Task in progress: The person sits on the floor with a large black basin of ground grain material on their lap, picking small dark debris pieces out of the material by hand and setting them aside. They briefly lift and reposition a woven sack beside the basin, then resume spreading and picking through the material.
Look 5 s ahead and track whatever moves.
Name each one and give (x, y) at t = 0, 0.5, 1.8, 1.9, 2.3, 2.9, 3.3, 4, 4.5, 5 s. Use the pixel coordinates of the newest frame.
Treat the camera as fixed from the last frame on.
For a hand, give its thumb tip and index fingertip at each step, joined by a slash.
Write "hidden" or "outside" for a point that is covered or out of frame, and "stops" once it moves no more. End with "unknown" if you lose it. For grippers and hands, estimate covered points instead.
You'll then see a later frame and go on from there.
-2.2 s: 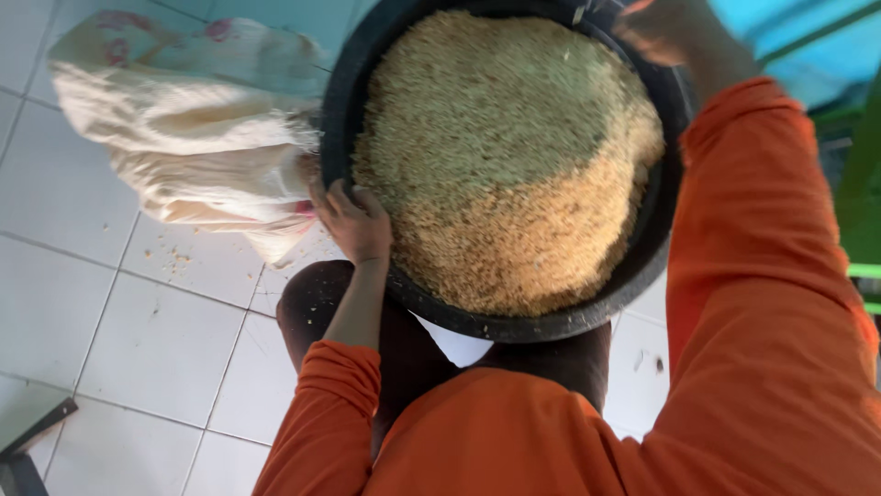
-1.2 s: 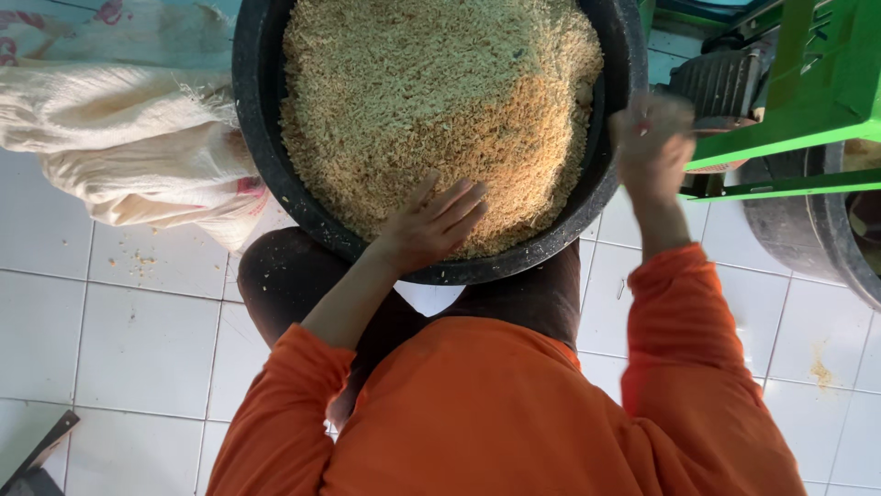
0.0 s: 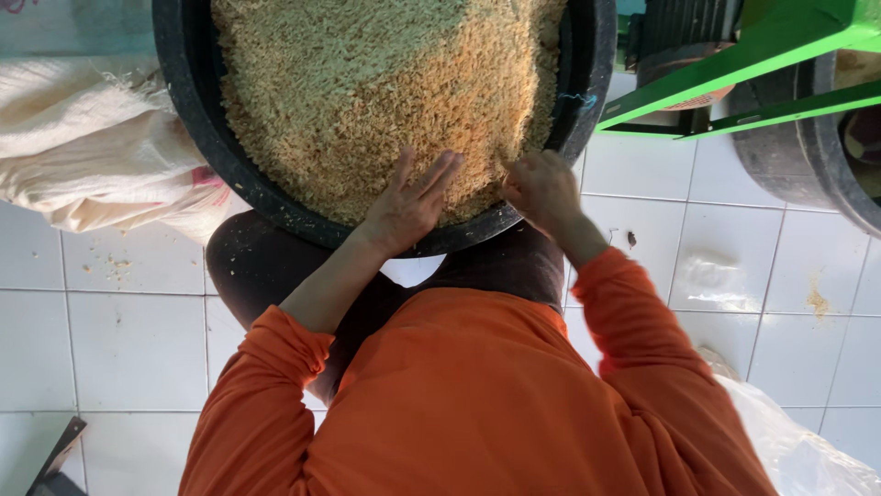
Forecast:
ground grain: (388, 85) (387, 76) (384, 63) stops
left hand: (443, 199)/(436, 191) (427, 158)/(464, 133) (340, 164)/(295, 130) (344, 168)/(302, 134) (342, 170)/(312, 140) (338, 169)/(305, 137) (416, 132)/(410, 84) (301, 149)/(252, 123) (308, 148)/(267, 124) (312, 145)/(272, 123)
right hand: (509, 189)/(515, 170) (526, 115)/(530, 111) (579, 111)/(580, 107) (561, 93)/(559, 91) (570, 66)/(567, 55) (570, 75)/(566, 70) (582, 88)/(589, 70) outside outside outside

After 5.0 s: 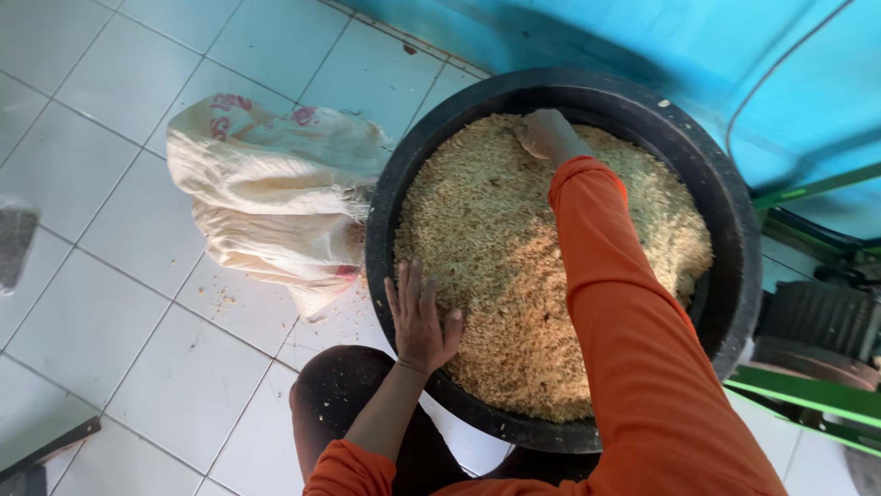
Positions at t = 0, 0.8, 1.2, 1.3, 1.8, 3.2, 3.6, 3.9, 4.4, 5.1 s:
white plastic string: hidden hidden (524, 136) (524, 136) (524, 169) (559, 122) (581, 110) (596, 103) (631, 84) hidden
right hand: (505, 127)/(515, 124) (505, 170)/(500, 168) (507, 172)/(508, 172) (506, 173)/(506, 172) (511, 164)/(509, 165) (591, 94)/(585, 92) (626, 135)/(592, 126) (526, 139)/(510, 133) (641, 50)/(631, 38) (625, 237)/(665, 222)

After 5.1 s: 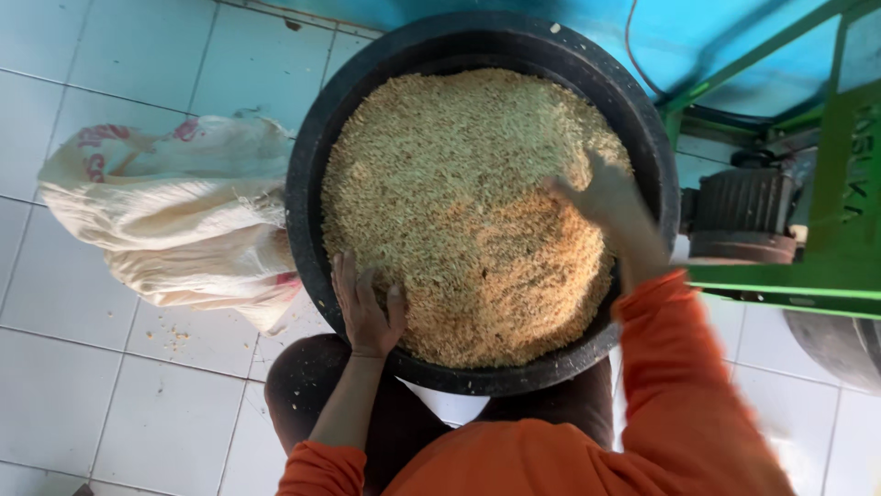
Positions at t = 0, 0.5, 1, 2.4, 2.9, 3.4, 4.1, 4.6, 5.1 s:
pale scrap of debris: hidden hidden hidden hidden hidden hidden (479, 219) (541, 176) hidden
left hand: (391, 287)/(372, 267) (428, 305)/(393, 264) (439, 289)/(431, 234) (454, 230)/(457, 222) (380, 269)/(370, 254) (391, 240)/(387, 240) (466, 230)/(462, 227) (414, 266)/(389, 253) (376, 272)/(340, 250)
right hand: (539, 175)/(578, 149) (403, 196)/(418, 148) (497, 182)/(516, 160) (514, 184)/(513, 181) (495, 197)/(494, 195) (484, 211)/(483, 210) (508, 220)/(502, 212) (547, 166)/(546, 160) (437, 77)/(436, 60)

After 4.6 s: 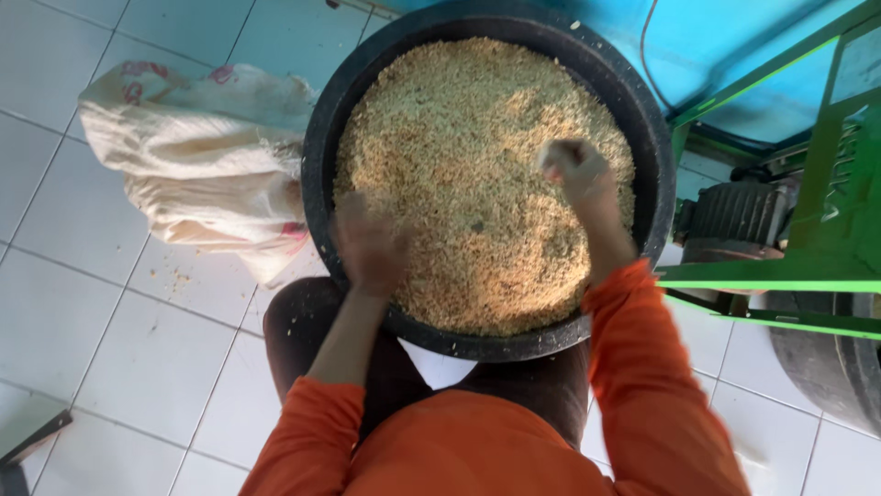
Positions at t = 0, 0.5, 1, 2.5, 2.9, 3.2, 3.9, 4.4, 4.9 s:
left hand: (416, 226)/(394, 212) (379, 231)/(348, 205) (376, 232)/(355, 210) stops
right hand: (554, 145)/(554, 142) (460, 52)/(461, 37) (446, 70)/(443, 67) (380, 69)/(387, 70) (467, 5)/(473, 5) (465, 98)/(472, 94) (539, 105)/(537, 97) (515, 151)/(516, 149) (481, 231)/(484, 232)

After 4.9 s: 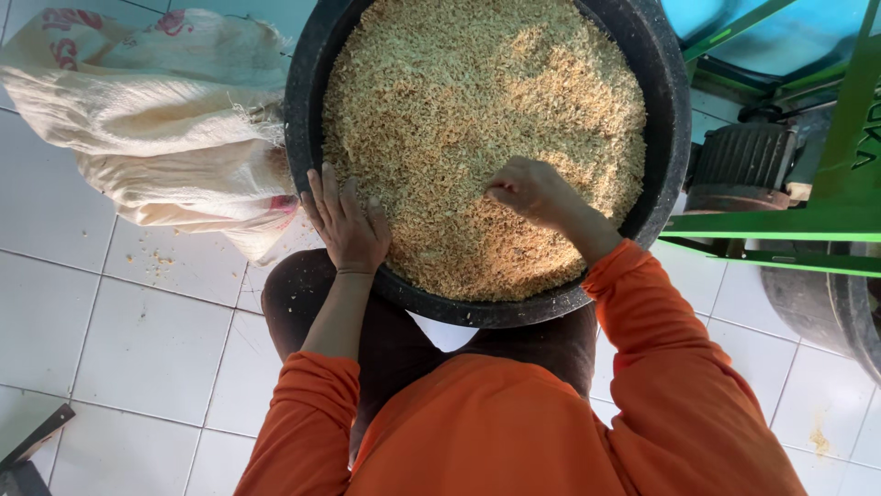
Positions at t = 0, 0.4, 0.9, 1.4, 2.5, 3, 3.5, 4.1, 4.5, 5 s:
right hand: (488, 192)/(490, 192) (652, 37)/(658, 27) (498, 39)/(537, 43) (448, 191)/(455, 120) (464, 149)/(485, 111) (533, 123)/(528, 110) (487, 157)/(489, 156) (498, 113)/(501, 113) (664, 21)/(674, 11) (614, 158)/(618, 153)

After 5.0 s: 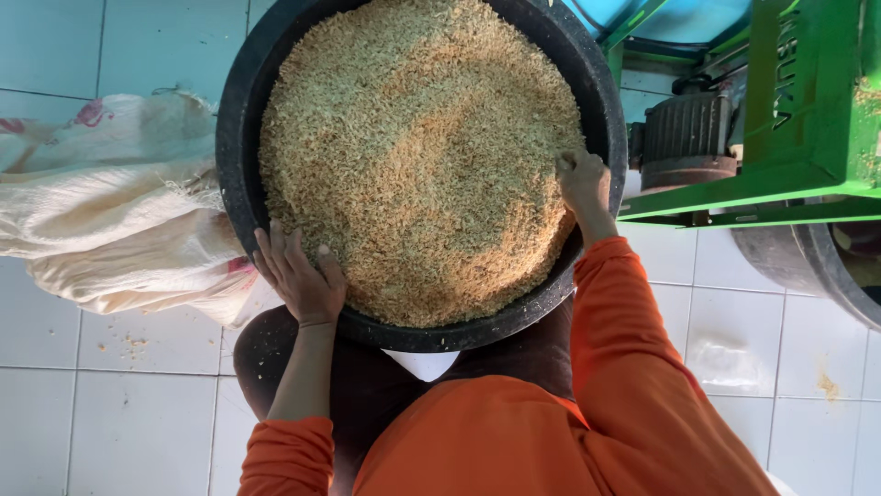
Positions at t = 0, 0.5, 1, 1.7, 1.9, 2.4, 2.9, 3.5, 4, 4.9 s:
left hand: (321, 246)/(297, 229) (322, 246)/(296, 228) (321, 246)/(295, 228) (325, 248)/(297, 229) (328, 248)/(297, 229) (351, 241)/(312, 215) (342, 238)/(310, 218) (330, 242)/(314, 219) stops
right hand: (560, 155)/(563, 149) (560, 143)/(556, 141) (568, 143)/(563, 149) outside (377, 37)/(375, 4) (406, 186)/(382, 146) (338, 171)/(336, 149) (360, 158)/(369, 158) (300, 160)/(305, 151) (367, 159)/(373, 158)

